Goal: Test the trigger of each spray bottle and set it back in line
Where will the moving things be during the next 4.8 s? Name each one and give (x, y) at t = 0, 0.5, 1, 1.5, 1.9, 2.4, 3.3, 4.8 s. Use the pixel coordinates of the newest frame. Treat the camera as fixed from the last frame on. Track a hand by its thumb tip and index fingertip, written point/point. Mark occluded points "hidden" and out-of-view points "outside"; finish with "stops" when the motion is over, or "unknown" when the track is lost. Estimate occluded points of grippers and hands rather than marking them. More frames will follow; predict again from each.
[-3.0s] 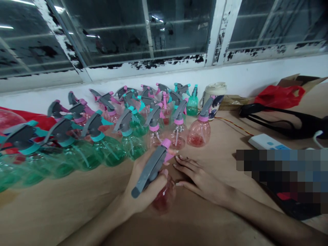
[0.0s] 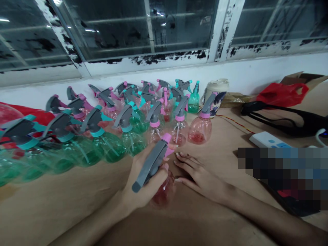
pink spray bottle with grey trigger head: (161, 180) (161, 180) (162, 181) (161, 181) (161, 181) (163, 178) (214, 153) (225, 130)
left hand: (163, 165)/(165, 163) (163, 165)/(166, 165) (165, 164)/(164, 167) (166, 162)/(168, 163) (165, 162)/(166, 161) (168, 160)/(167, 162) (239, 165)/(221, 127) outside

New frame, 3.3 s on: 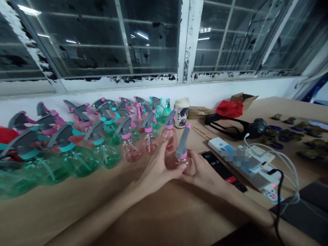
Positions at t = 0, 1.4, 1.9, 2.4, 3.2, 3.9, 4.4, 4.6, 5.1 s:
pink spray bottle with grey trigger head: (181, 160) (191, 138) stops
green spray bottle with grey trigger head: hidden outside outside outside (63, 224) (71, 202) (74, 196) (74, 196) (78, 197)
left hand: (184, 167)/(174, 139) outside outside unknown
right hand: (177, 176)/(180, 155) (120, 203)/(125, 184) outside outside (94, 245)/(101, 187) (123, 227)/(123, 179) (134, 201)/(130, 180) (135, 195)/(129, 180) (137, 194)/(130, 180)

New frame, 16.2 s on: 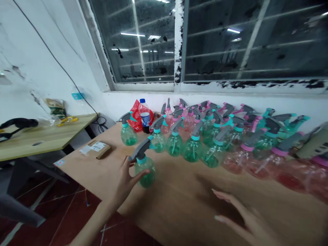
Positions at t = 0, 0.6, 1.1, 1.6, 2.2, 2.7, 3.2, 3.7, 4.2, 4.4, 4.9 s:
green spray bottle with grey trigger head: (145, 168) (233, 192) (243, 193) (238, 178) stops
left hand: (148, 168)/(140, 160) (245, 203)/(230, 180) (264, 188)/(265, 173) (241, 167)/(243, 169) (240, 165)/(242, 167) (242, 165)/(244, 165) (239, 165)/(243, 166) (243, 166)/(245, 166) (241, 164)/(241, 166) (241, 164)/(241, 163) (241, 165)/(243, 166)
right hand: (223, 216)/(217, 194) (229, 220)/(226, 178) (237, 227)/(228, 174) (258, 204)/(249, 182) (257, 203)/(248, 184) (261, 204)/(251, 184) stops

